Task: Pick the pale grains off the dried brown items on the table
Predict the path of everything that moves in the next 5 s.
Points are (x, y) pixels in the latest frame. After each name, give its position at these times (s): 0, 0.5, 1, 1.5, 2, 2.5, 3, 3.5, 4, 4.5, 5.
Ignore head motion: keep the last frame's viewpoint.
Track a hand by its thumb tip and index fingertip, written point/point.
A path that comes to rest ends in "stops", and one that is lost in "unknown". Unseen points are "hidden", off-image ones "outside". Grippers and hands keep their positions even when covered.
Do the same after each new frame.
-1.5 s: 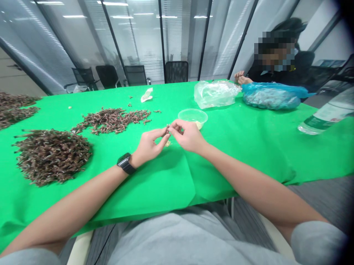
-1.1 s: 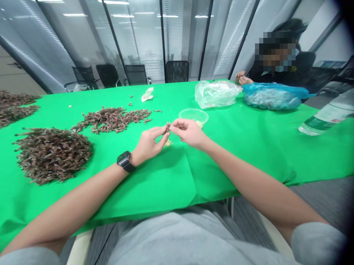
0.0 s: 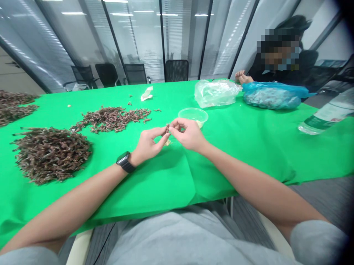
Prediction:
right hand: (169, 129)/(170, 131) (168, 128)/(171, 130) (170, 129)/(170, 130) (169, 128)/(171, 129) (172, 131)/(169, 132) (170, 129)/(172, 132) (168, 131)/(177, 134) (171, 129)/(171, 130) stops

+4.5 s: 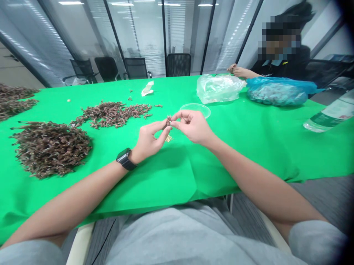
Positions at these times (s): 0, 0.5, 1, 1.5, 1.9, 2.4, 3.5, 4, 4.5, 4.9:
left hand: (172, 130)/(174, 124) (173, 131)/(173, 126) (171, 135)/(171, 130) (172, 130)/(171, 126) (171, 132)/(171, 127) (170, 134)/(171, 128) (171, 132)/(172, 128) (170, 127)/(175, 131) (169, 125)/(169, 132) (168, 124)/(167, 132)
right hand: (169, 123)/(171, 123) (171, 124)/(173, 126) (170, 127)/(176, 129) (171, 124)/(171, 124) (172, 127)/(171, 128) (169, 127)/(176, 131) (171, 124)/(173, 124) (168, 125)/(171, 124) stops

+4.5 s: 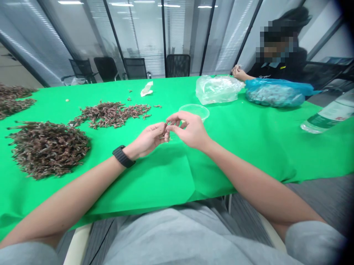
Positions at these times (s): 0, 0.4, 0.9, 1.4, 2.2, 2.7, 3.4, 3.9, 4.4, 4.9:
left hand: (168, 125)/(168, 132) (167, 124)/(166, 132) (168, 126)/(169, 132) (170, 128)/(167, 127) (168, 123)/(167, 124) (172, 129)/(174, 122) (173, 127)/(174, 127) (173, 129)/(175, 131) stops
right hand: (168, 126)/(167, 123) (169, 123)/(168, 124) (169, 128)/(171, 130) (167, 127)/(171, 129) (168, 125)/(169, 127) (169, 124)/(171, 127) (173, 123)/(172, 122) (172, 127)/(173, 130) (173, 128)/(174, 131) (172, 128)/(174, 133)

